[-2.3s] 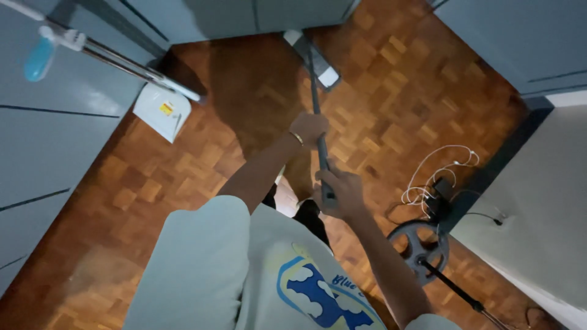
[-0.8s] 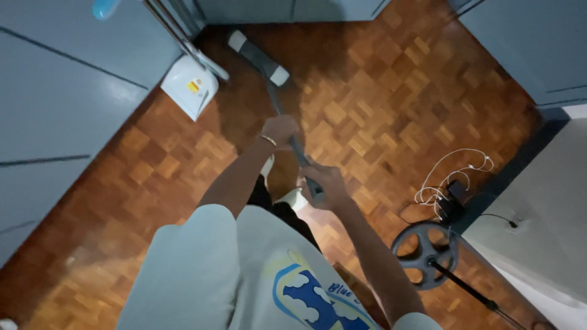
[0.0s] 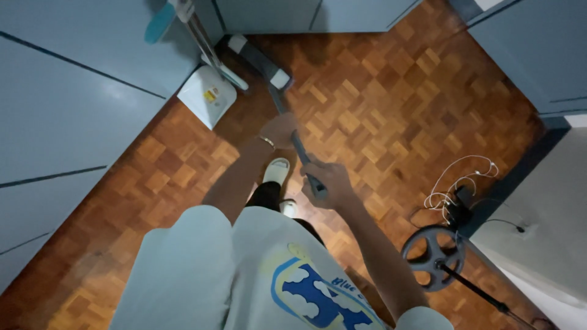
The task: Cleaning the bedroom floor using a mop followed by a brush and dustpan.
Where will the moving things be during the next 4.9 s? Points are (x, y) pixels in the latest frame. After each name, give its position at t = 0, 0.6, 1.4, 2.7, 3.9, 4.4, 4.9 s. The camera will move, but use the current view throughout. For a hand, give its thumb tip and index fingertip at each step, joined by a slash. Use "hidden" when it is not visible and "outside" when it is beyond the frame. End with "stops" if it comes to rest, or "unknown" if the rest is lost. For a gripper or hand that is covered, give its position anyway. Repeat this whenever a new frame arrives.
gray flat mop: (280, 105) (338, 150) (314, 166) (240, 261) (205, 255) (227, 233) (258, 165)
left hand: (295, 135)/(291, 137) (348, 176)/(343, 177) (326, 195)/(323, 190) (263, 266)/(262, 259) (242, 270)/(239, 264) (250, 250)/(251, 244) (271, 192)/(269, 186)
right hand: (302, 183)/(302, 176) (360, 238)/(356, 232) (322, 259)/(318, 255) outside outside outside (209, 267)/(211, 273)

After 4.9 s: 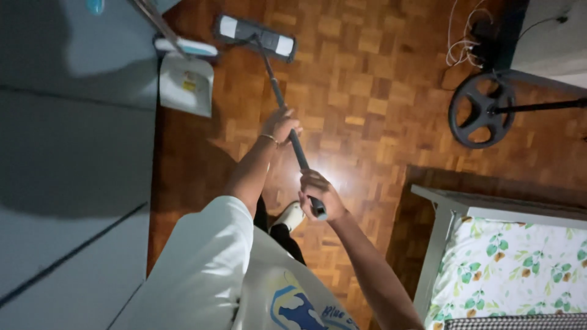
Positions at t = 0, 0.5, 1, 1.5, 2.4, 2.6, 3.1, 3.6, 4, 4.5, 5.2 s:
gray flat mop: (278, 95) (276, 100) (298, 197) (276, 227) (174, 250) (167, 232) (180, 278) (179, 295) (158, 261) (152, 257) (173, 328)
left hand: (302, 127)/(297, 125) (301, 130)/(297, 128) (323, 195)/(316, 196) (309, 217)/(303, 215) (231, 226)/(225, 224) (224, 216)/(219, 210) (227, 250)/(227, 248) (221, 275)/(221, 269) (206, 256)/(208, 243) (192, 246)/(193, 249) (213, 291)/(212, 293)
right hand: (299, 191)/(303, 198) (291, 195)/(300, 205) (338, 300)/(346, 303) outside outside outside outside outside outside outside outside

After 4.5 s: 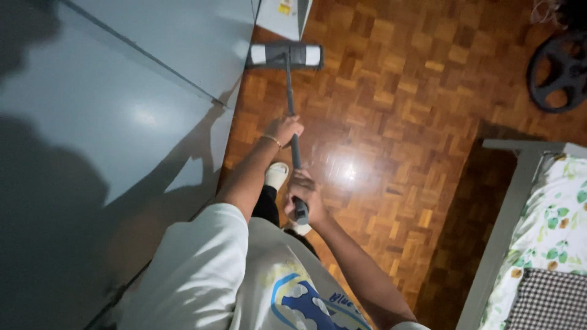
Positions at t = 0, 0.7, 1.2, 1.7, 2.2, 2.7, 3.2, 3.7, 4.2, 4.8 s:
gray flat mop: (291, 104) (305, 174) (295, 163) (281, 120) (273, 114) (294, 171) (303, 214) (309, 183) (299, 120) (289, 93)
left hand: (297, 133)/(296, 138) (311, 181)/(308, 184) (304, 178)/(298, 178) (285, 151)/(283, 154) (273, 148)/(272, 146) (308, 179)/(302, 180) (328, 213)/(319, 211) (330, 177)/(325, 179) (328, 134)/(321, 135) (307, 128)/(301, 126)
right hand: (283, 194)/(290, 201) (333, 281)/(338, 283) (309, 269)/(312, 268) (264, 218)/(267, 223) (235, 214)/(243, 216) (309, 273)/(313, 272) (353, 294)/(358, 307) (371, 253)/(372, 268) (331, 176)/(335, 193) (284, 182)/(289, 190)

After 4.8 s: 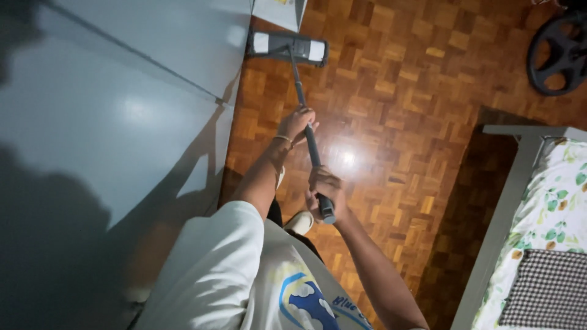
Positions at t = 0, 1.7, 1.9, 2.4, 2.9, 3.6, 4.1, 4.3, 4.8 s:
gray flat mop: (300, 94) (293, 171) (285, 183) (283, 233) (282, 265) (277, 229) (266, 243) (262, 262) (320, 233)
left hand: (315, 127)/(309, 125) (316, 173)/(311, 170) (315, 180)/(307, 168) (307, 212)/(306, 218) (307, 242)/(302, 238) (304, 206)/(304, 208) (292, 221)/(291, 220) (294, 240)/(291, 234) (340, 212)/(336, 214)
right hand: (305, 192)/(309, 199) (318, 296)/(318, 292) (307, 302)/(310, 306) outside outside (326, 317)/(333, 329) (314, 325)/outside outside outside

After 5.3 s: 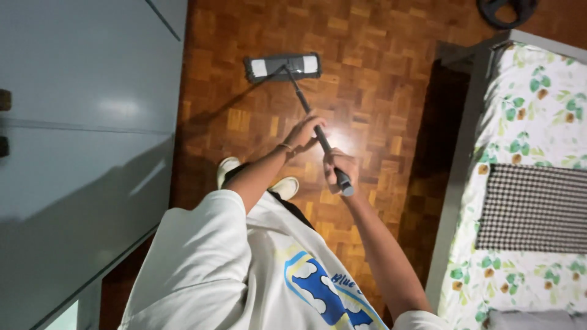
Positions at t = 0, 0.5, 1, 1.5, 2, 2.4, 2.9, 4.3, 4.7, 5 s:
gray flat mop: (304, 102) (311, 79) (307, 15) (316, 33) (367, 102) (374, 110) (362, 57) (457, 122) (450, 96) (453, 51)
left hand: (318, 141)/(324, 125) (318, 118)/(319, 115) (301, 78)/(312, 65) (309, 96)/(317, 94) (359, 152)/(380, 148) (373, 158)/(373, 160) (353, 113)/(349, 108) (449, 168)/(451, 169) (429, 151)/(432, 148) (435, 111)/(432, 108)
right hand: (324, 164)/(327, 175) (318, 141)/(323, 147) (295, 61)/(298, 70) (303, 91)/(310, 99) (384, 162)/(387, 178) (395, 168)/(391, 181) (359, 131)/(361, 134) (510, 178)/(500, 193) (502, 151)/(488, 162) (478, 107)/(472, 118)

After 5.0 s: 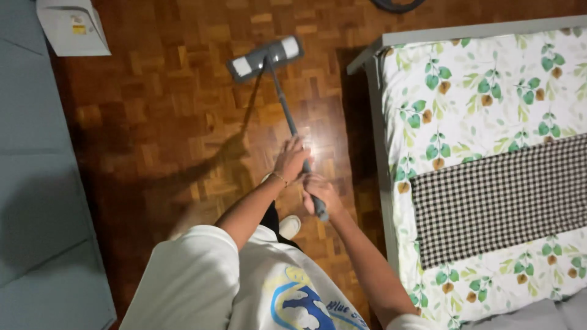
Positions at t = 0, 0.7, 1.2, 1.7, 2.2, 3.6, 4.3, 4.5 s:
gray flat mop: (287, 114) (317, 118) (376, 211) (384, 204) (373, 171) (392, 213) (415, 245) (409, 231)
left hand: (311, 163)/(309, 160) (330, 161)/(332, 157) (388, 246)/(389, 243) (398, 241)/(400, 232) (388, 204)/(384, 205) (403, 240)/(396, 237) (448, 261)/(437, 261) (447, 259)/(438, 258)
right hand: (300, 193)/(305, 201) (330, 193)/(337, 202) (423, 293)/(421, 303) (442, 283)/(435, 288) (422, 249)/(415, 254) (431, 292)/(429, 296) outside (545, 325)/outside

